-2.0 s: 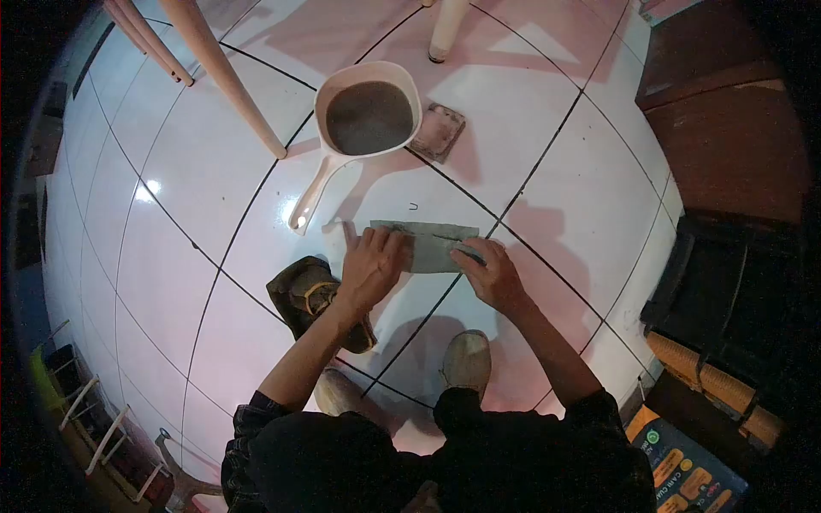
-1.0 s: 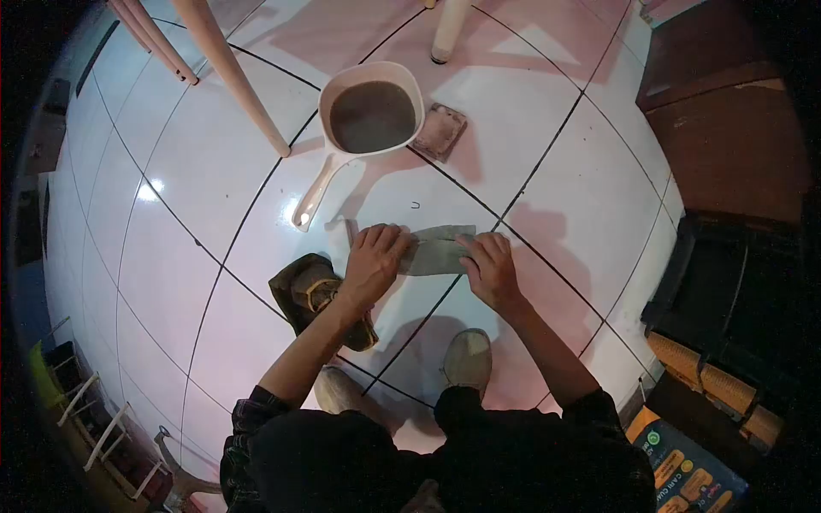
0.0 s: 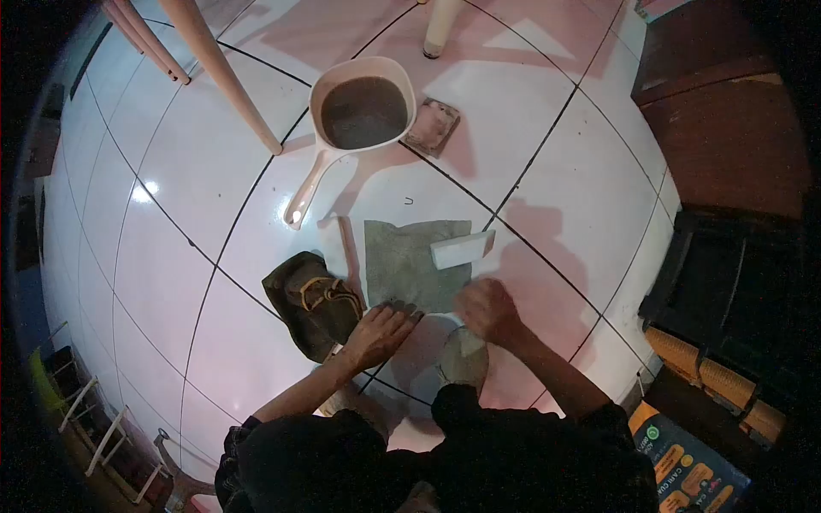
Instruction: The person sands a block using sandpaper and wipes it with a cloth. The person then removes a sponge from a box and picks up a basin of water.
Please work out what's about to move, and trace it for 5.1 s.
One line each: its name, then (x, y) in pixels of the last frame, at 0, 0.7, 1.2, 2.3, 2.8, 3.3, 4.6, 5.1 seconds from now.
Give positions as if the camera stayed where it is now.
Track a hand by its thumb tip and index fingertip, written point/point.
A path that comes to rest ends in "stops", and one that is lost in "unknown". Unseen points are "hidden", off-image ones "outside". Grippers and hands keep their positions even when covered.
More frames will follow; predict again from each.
gray-green cloth: (416, 267) (415, 262) (415, 260) (424, 250) (419, 246) (419, 244) (444, 244) (426, 247)
white rectangular block: (462, 250) (446, 305) (439, 305) (441, 260) hidden hidden hidden hidden
left hand: (401, 332)/(416, 314) (406, 324)/(413, 311) (409, 315)/(405, 307) (408, 268)/(412, 252) (436, 288)/(450, 261) (439, 287)/(447, 260) (435, 244)/(431, 218) (436, 273)/(435, 270)
right hand: (462, 311)/(459, 300) (462, 323)/(455, 296) (450, 318)/(444, 308) (457, 272)/(453, 260) (470, 239)/(473, 235) (454, 283)/(454, 262) (457, 258)/(458, 237) (438, 281)/(442, 268)

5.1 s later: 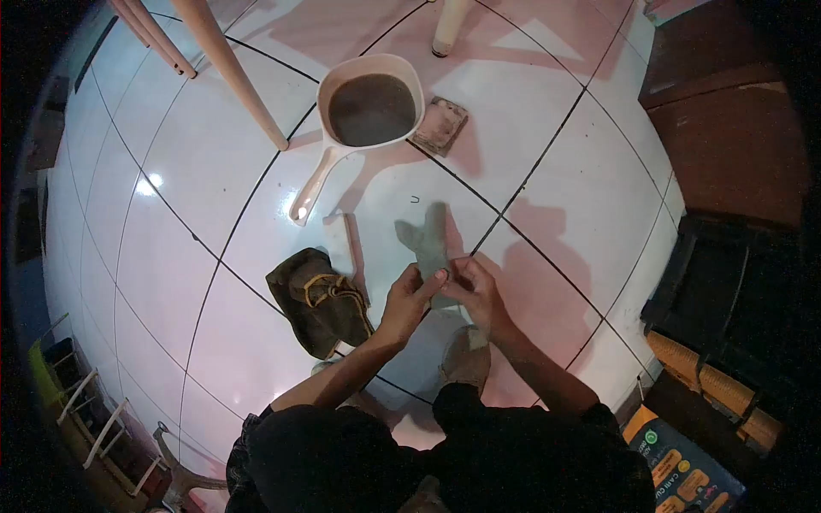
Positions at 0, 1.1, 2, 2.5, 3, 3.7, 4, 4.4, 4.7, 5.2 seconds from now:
gray-green cloth: (431, 246) (427, 281) (400, 289) (408, 296) (423, 249) (417, 249) (415, 249) (406, 251) (401, 252) (400, 262)
white rectangular block: hidden hidden (396, 328) (373, 315) (389, 218) (382, 219) (383, 217) (371, 214) (364, 218) (342, 230)
left hand: (441, 273)/(440, 270) (403, 289)/(431, 295) (398, 289)/(413, 291) (368, 256)/(429, 291) (385, 274)/(397, 267) (381, 270)/(385, 262) (394, 273)/(391, 257) (398, 275)/(380, 250) (397, 273)/(377, 246) (372, 266)/(357, 252)
right hand: (443, 281)/(446, 267) (437, 260)/(441, 247) (433, 306)/(409, 285) (437, 302)/(412, 270) (431, 262)/(430, 241) (422, 265)/(425, 240) (420, 265)/(421, 242) (412, 264)/(412, 244) (409, 266)/(408, 254) (433, 254)/(430, 249)

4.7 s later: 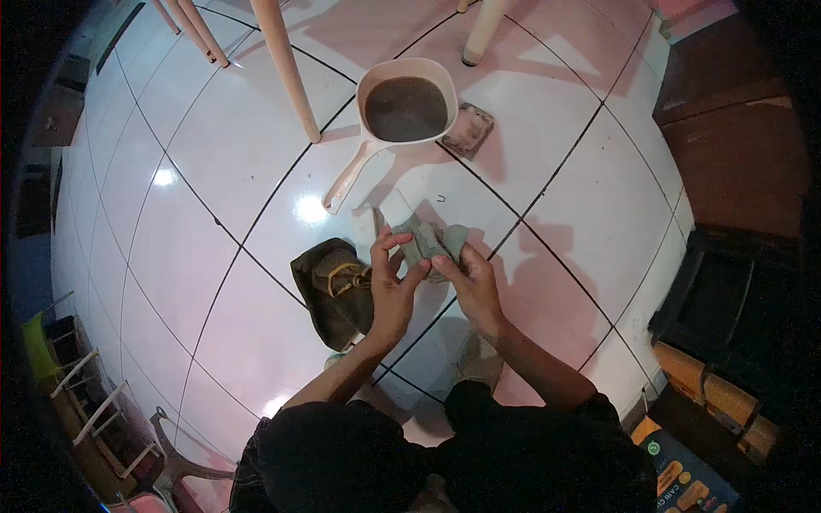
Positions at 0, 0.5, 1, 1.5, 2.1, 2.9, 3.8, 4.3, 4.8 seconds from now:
gray-green cloth: (430, 244) (428, 253) (408, 242) (405, 242) (408, 248) (424, 262) (418, 253) (415, 253) (437, 241)
white rectangular block: (396, 209) (375, 219) (364, 221) (371, 214) (375, 205) (396, 211) (426, 213) (423, 212) (468, 226)
left hand: (425, 263)/(408, 237) (402, 256)/(387, 242) (401, 253)/(379, 245) (415, 253)/(394, 247) (410, 251)/(393, 241) (417, 262)/(406, 233) (427, 268)/(411, 211) (419, 263)/(402, 210) (431, 282)/(432, 233)
right hand: (438, 257)/(435, 247) (460, 247)/(457, 243) (447, 263)/(472, 241) (432, 273)/(437, 262) (430, 284)/(432, 251) (441, 273)/(446, 260) (438, 264)/(439, 254) (437, 263)/(435, 254) (452, 248)/(450, 228)

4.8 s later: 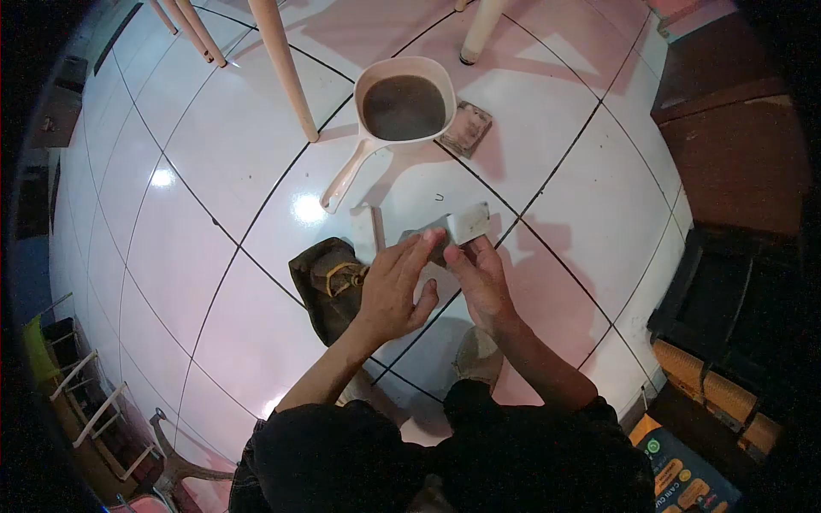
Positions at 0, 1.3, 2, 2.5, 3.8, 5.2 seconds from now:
gray-green cloth: (436, 240) (444, 236) (495, 166) (481, 145) (432, 127) (432, 127)
white rectangular block: (467, 224) (455, 208) (511, 146) (497, 130) hidden hidden
small bent metal staple: (439, 196) (439, 196) (439, 196) (439, 196) (420, 235) hidden
left hand: (430, 281)/(430, 231) (429, 258)/(423, 243) (418, 249)/(405, 223) (416, 254)/(412, 239) (324, 283)/(316, 260) unknown
right hand: (451, 246)/(449, 227) (464, 230)/(456, 222) (501, 164)/(501, 154) (485, 140)/(496, 142) (423, 238)/(428, 232) unknown

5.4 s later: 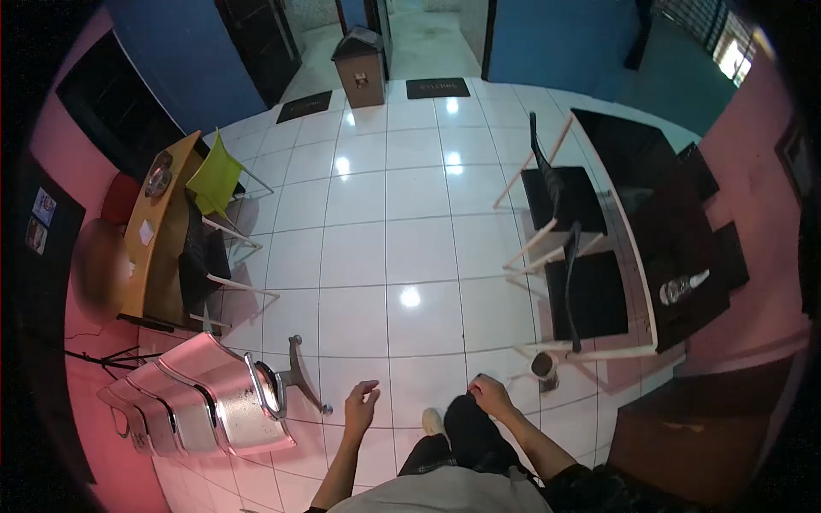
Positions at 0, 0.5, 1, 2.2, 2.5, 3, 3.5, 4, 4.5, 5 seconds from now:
left hand: (377, 390)/(375, 383) (373, 242)/(373, 240) (345, 128)/(346, 129) (347, 44)/(347, 47) (341, 44)/(342, 46) (353, 40)/(355, 43) (375, 56)/(377, 58) (407, 94)/(411, 97) (472, 173)/(479, 178) (494, 226)/(496, 231)
right hand: (473, 388)/(472, 387) (474, 230)/(475, 230) (396, 107)/(397, 109) (370, 33)/(371, 33) (368, 43)/(368, 44) (380, 41)/(381, 42) (363, 111)/(365, 114) (361, 148)/(363, 155) (312, 209)/(311, 211) (418, 346)/(423, 354)

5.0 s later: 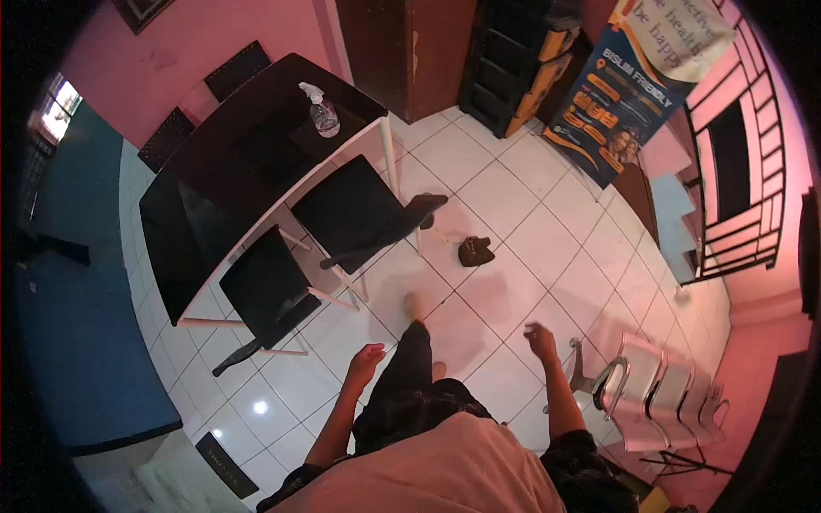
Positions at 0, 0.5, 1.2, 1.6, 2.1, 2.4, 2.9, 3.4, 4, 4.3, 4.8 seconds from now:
left hand: (384, 354)/(383, 347) (386, 256)/(380, 250) (319, 180)/(313, 175) (314, 150)/(308, 142) (359, 159)/(347, 147) (454, 169)/(441, 158) (496, 185)/(488, 174) (533, 201)/(526, 204) (517, 172)/(512, 173) (512, 154)/(512, 158) (496, 159)/(495, 164)
right hand: (524, 333)/(525, 325) (438, 211)/(436, 201) (346, 121)/(344, 97) (317, 124)/(328, 97) (456, 159)/(461, 147) (549, 215)/(547, 209) (560, 198)/(559, 196) (562, 169)/(561, 168) (551, 144)/(550, 146) (539, 115)/(539, 120) (507, 148)/(503, 153)

